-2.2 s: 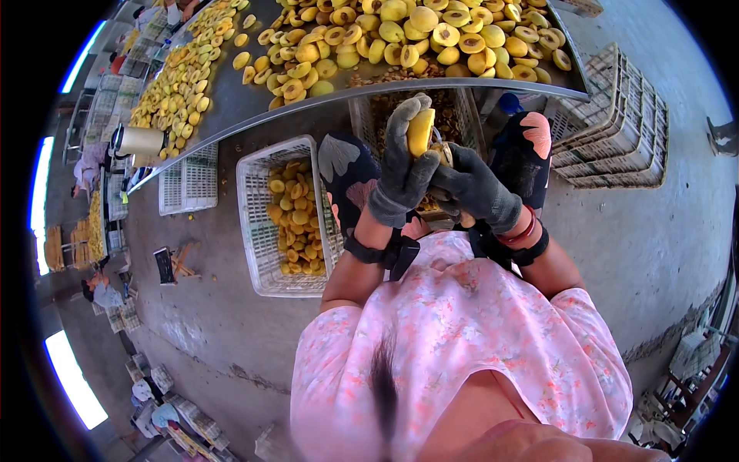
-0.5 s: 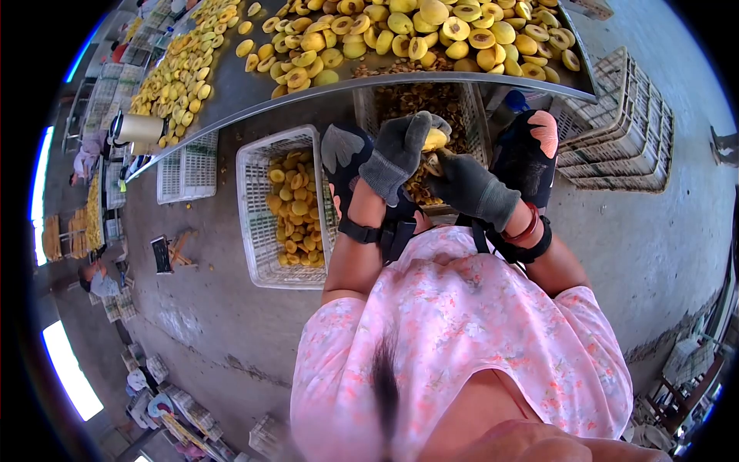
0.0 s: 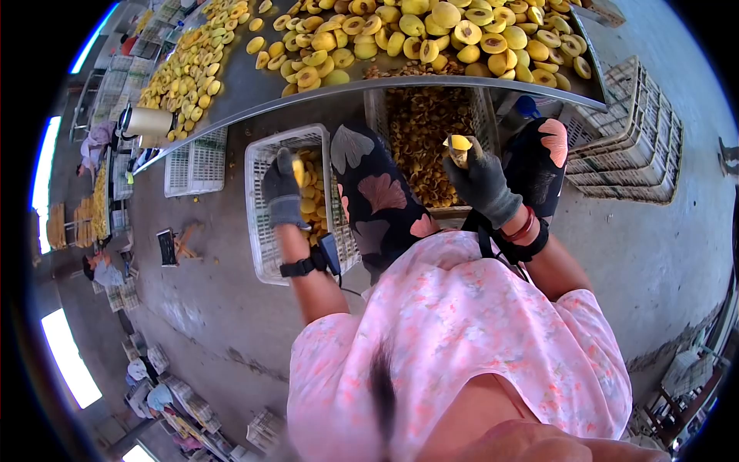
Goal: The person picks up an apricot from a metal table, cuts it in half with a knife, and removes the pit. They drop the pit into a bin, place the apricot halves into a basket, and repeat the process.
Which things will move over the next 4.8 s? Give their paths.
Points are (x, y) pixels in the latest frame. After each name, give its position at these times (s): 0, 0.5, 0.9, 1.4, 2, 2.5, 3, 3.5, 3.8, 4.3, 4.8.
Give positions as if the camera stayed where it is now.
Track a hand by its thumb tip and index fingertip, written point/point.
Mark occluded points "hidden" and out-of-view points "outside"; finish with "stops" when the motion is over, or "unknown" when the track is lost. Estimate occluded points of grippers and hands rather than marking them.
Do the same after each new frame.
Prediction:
small pitting knife: (457, 154) (451, 146) (460, 148) (471, 132) (458, 152) (455, 160) (447, 173) (443, 161) (439, 162) (448, 157) (454, 156)
yellow apricot half: hidden (439, 60) (441, 53) (442, 93) (440, 130) (444, 134) (442, 146) (254, 170) hidden hidden hidden
left hand: (287, 151)/(288, 160) (394, 68)/(379, 52) (443, 58)/(422, 38) (448, 95)/(441, 79) (437, 127)/(438, 113) (442, 133)/(444, 119) (433, 145)/(445, 131) (261, 160)/(250, 163) (371, 79)/(359, 70) (448, 68)/(426, 55) (445, 49)/(423, 50)
right hand: (446, 162)/(457, 139) (447, 159)/(456, 146) (458, 157)/(465, 151) (463, 144)/(473, 132) (448, 168)/(449, 153) (441, 179)/(441, 170) (442, 193)/(440, 197) (437, 176)/(442, 175) (437, 175)/(440, 175) (444, 173)/(451, 168) (451, 170)/(459, 166)

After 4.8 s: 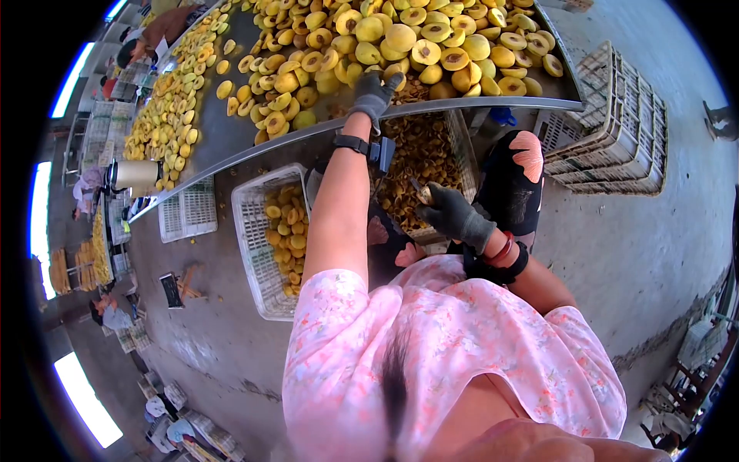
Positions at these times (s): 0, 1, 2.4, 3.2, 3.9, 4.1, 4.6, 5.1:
small pitting knife: (423, 193) (409, 184) (399, 212) (424, 184) (428, 168) (419, 169) (416, 186) (411, 194)
yellow apricot half: (394, 77) (384, 176) (294, 200) hidden hidden hidden hidden hidden
yellow apricot half: (371, 83) (371, 83) (371, 83) (377, 76) (386, 101) (381, 148) (378, 191) (371, 201)
left hand: (403, 76)/(383, 79) (357, 170)/(389, 146) (284, 198)/(283, 183) (386, 78)/(363, 80) (392, 96)/(378, 87) (381, 138)/(382, 124) (386, 186)/(375, 156) (381, 195)/(370, 164)
right hand: (420, 208)/(428, 202) (400, 203)/(400, 189) (395, 229)/(393, 216) (418, 200)/(425, 199) (422, 183)/(430, 173) (412, 185)/(424, 168) (409, 203)/(409, 185) (403, 212)/(409, 192)

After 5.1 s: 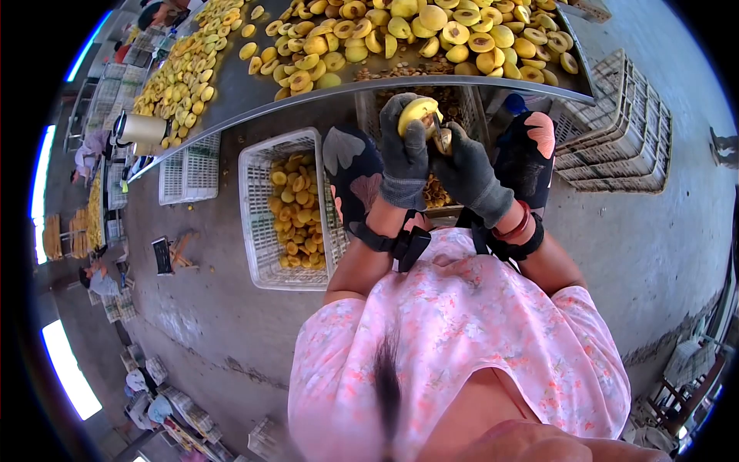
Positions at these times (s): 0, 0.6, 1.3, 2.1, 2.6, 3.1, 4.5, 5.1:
small pitting knife: (442, 139) (440, 143) (436, 153) (423, 156) (412, 151) (428, 138) (431, 142) (431, 148)
yellow apricot half: (419, 117) (427, 117) (423, 122) (266, 167) hidden hidden hidden hidden
yellow apricot half: hidden hidden hidden hidden hidden (370, 37) (405, 123) (413, 128)
left hand: (421, 122)/(412, 98) (431, 128)/(415, 100) (425, 133)/(414, 108) (267, 163)/(256, 166) (367, 46)/(351, 52) (374, 39)/(361, 45) (405, 123)/(397, 105) (421, 136)/(409, 112)
right hand: (432, 154)/(440, 137) (430, 154)/(436, 139) (427, 175)/(421, 168) (417, 172)/(422, 176) (409, 166)/(414, 162) (425, 151)/(430, 149) (424, 159)/(430, 145) (425, 170)/(420, 152)

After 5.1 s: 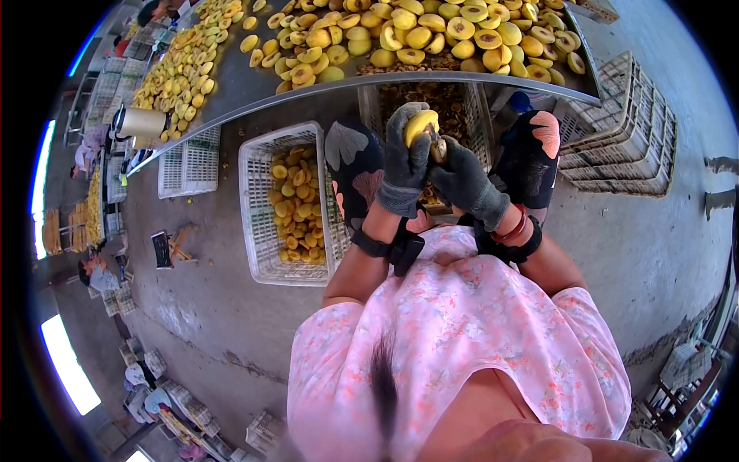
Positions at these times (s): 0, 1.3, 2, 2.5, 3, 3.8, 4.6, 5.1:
small pitting knife: (438, 147) (423, 148) (434, 146) (438, 140) (433, 127) (424, 124) (422, 135) (418, 159)
yellow apricot half: (420, 126) (310, 155) hidden hidden hidden hidden hidden hidden
yellow apricot half: hidden hidden hidden (362, 49) (401, 96) (390, 112) (405, 115) (415, 130)
left hand: (428, 135)/(416, 109) (293, 151)/(301, 144) (395, 61)/(377, 47) (359, 42)/(358, 40) (371, 100)/(409, 92) (356, 104)/(390, 92) (393, 124)/(400, 98) (395, 128)/(416, 114)
right hand: (430, 169)/(426, 151) (418, 164)/(421, 153) (430, 157)/(438, 145) (433, 152)/(443, 142) (425, 142)/(434, 128) (418, 137)/(427, 116) (414, 156)/(414, 135) (409, 191)/(406, 175)

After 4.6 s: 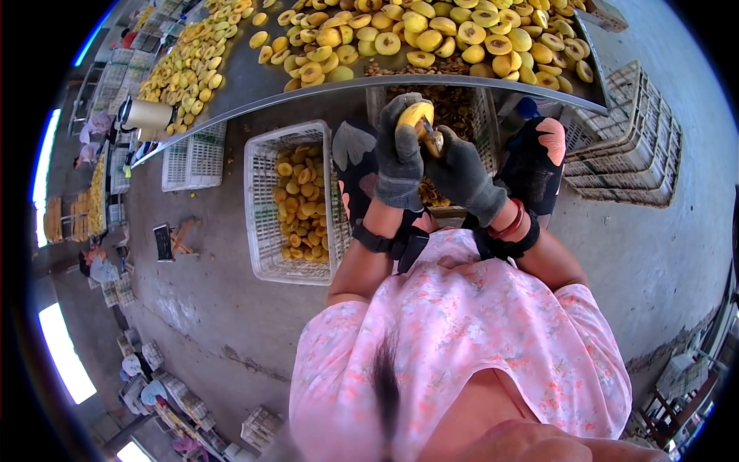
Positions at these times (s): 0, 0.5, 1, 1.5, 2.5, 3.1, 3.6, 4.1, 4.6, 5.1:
small pitting knife: (432, 140) (426, 163) (419, 171) (436, 155) (456, 124) (446, 142) (443, 160) (439, 158) (451, 150) (457, 136)
yellow apricot half: (416, 119) (425, 135) (324, 138) hidden hidden hidden hidden hidden hidden hidden
yellow apricot half: (420, 58) (420, 58) (420, 58) (420, 58) (437, 96) (441, 117) (440, 132) hidden hidden hidden
left hand: (404, 128)/(412, 102) (406, 132)/(426, 118) (297, 133)/(320, 128) (384, 62)/(365, 65) (438, 98)/(426, 81) (437, 117)/(433, 103) (428, 126)/(435, 114) (289, 136)/(271, 142) (431, 61)/(433, 42) (420, 51)/(408, 47)
right hand: (423, 160)/(423, 139) (417, 195)/(414, 179) (417, 187)/(417, 170) (431, 170)/(440, 162) (449, 134)/(462, 124) (437, 152)/(442, 138) (438, 181)/(435, 182) (436, 170)/(444, 163) (447, 161)/(457, 156) (451, 149)/(457, 144)

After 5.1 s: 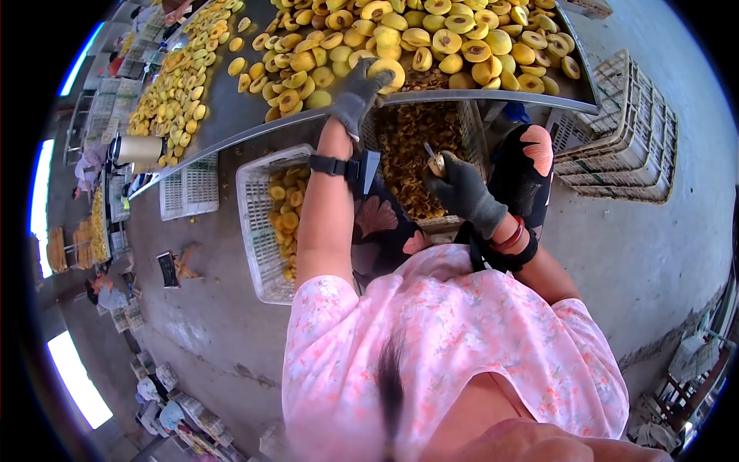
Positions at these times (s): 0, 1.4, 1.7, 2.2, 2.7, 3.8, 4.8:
small pitting knife: (435, 163) (430, 178) (429, 177) (426, 182) (422, 188) (416, 200) (424, 137)
yellow apricot half: (386, 75) (402, 185) (403, 182) (410, 181) (407, 185) (405, 200) (270, 224)
left hand: (391, 73)/(379, 68) (405, 180)/(400, 145) (408, 178)/(403, 146) (406, 176)/(408, 144) (404, 174)/(407, 147) (377, 167)/(415, 163) (260, 216)/(287, 197)
right hand: (429, 177)/(435, 171) (417, 192)/(429, 176) (415, 190)/(424, 173) (414, 198)/(413, 184) (415, 213)/(413, 201) (415, 213)/(410, 205) (415, 150)/(416, 150)

